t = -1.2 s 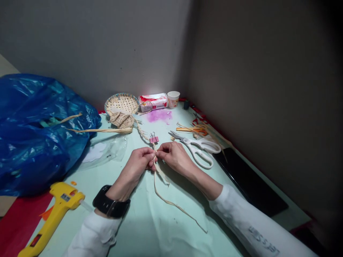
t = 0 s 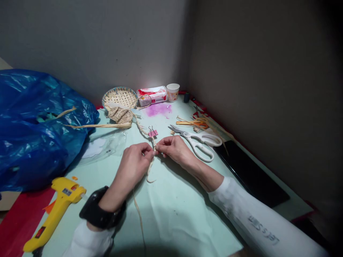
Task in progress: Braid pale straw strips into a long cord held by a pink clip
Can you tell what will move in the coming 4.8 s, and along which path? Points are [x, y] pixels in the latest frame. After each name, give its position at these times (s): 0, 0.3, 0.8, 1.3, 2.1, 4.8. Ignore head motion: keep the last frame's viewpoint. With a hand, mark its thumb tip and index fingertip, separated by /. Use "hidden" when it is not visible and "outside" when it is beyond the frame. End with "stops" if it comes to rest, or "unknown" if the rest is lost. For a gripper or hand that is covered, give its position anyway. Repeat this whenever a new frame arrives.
left hand: [155, 153]/[154, 159] [158, 158]/[161, 161] [154, 148]/[153, 149] [149, 144]/[150, 146] [163, 144]/[157, 145] [154, 147]/[148, 149]
right hand: [157, 148]/[155, 151] [157, 144]/[155, 149] [157, 145]/[157, 149] [157, 145]/[156, 150] [155, 146]/[155, 152] [100, 190]/[102, 190]

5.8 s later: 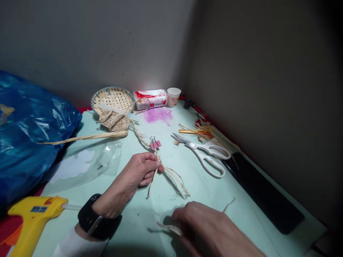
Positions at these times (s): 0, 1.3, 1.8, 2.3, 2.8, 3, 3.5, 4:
long pale straw strip: [174, 229] [165, 164] [160, 164] [160, 164] [158, 162] [159, 160] hidden hidden
right hand: [187, 227]/[177, 227] [172, 155]/[176, 170] [167, 161]/[168, 169] [166, 161]/[164, 165] [165, 162]/[165, 168] [167, 162]/[165, 164] [163, 170]/[163, 176] [162, 174]/[160, 179]

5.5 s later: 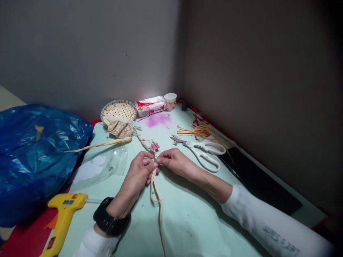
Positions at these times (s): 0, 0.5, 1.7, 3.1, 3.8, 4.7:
long pale straw strip: [160, 203] [154, 209] [167, 205] [154, 204] [157, 191] [155, 194]
left hand: [159, 163]/[153, 158] [157, 165]/[156, 169] [162, 166]/[161, 169] [165, 160]/[161, 165] stops
right hand: [157, 160]/[159, 169] [159, 160]/[159, 166] [160, 160]/[161, 164] [166, 162]/[164, 160] [173, 165]/[172, 169] [184, 125]/[186, 124]

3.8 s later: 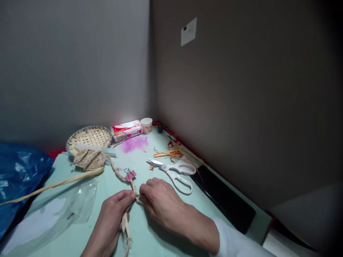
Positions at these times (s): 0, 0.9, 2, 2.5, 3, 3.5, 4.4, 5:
long pale straw strip: [128, 236] [125, 241] [125, 248] [125, 249] [124, 251] [125, 250] [127, 256] [141, 252]
thin pale straw strip: hidden [160, 152] [140, 191] [139, 195] [138, 196] [138, 195] [177, 203] [162, 222]
left hand: [140, 193]/[137, 197] [138, 192]/[135, 199] [138, 193]/[136, 197] [138, 193]/[136, 198] [138, 193]/[135, 198] [138, 193]/[135, 197] [137, 196]/[132, 203] [134, 194]/[134, 203]
right hand: [146, 197]/[145, 202] [159, 149]/[161, 148] [144, 189]/[142, 194] [141, 192]/[140, 196] [140, 193]/[140, 196] [141, 190]/[142, 194] [135, 198]/[136, 204] [139, 206]/[138, 208]

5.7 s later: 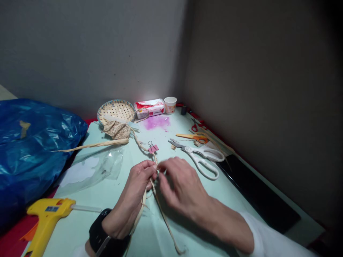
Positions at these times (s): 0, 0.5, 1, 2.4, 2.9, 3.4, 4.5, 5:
thin pale straw strip: [163, 214] [169, 214] [173, 211] [166, 221] [161, 220] [159, 220] [155, 228] hidden
left hand: [160, 166]/[157, 170] [160, 165]/[158, 170] [156, 168]/[152, 165] [163, 171]/[161, 177] [162, 167]/[158, 173] [162, 169]/[155, 176] [159, 175]/[156, 181] [155, 173]/[155, 184]
right hand: [161, 176]/[158, 173] [162, 168]/[156, 172] [157, 168]/[156, 176] [159, 167]/[161, 178] [162, 169]/[162, 172] [166, 171]/[165, 177] [159, 173]/[157, 180] [161, 170]/[159, 177]

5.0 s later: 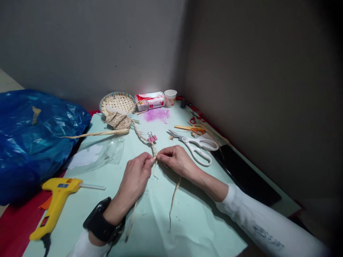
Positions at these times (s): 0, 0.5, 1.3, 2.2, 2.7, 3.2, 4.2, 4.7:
left hand: [154, 158]/[153, 167] [168, 172]/[169, 179] [162, 157]/[161, 162] [158, 155]/[153, 165] [158, 161]/[157, 166] [156, 162]/[156, 170] [162, 159]/[160, 163] [160, 164]/[159, 170]
right hand: [159, 157]/[157, 162] [159, 156]/[156, 160] [160, 156]/[159, 152] [159, 173]/[155, 175] [155, 161]/[158, 167] [158, 159]/[157, 165] [159, 159]/[157, 164] [161, 162]/[160, 156]

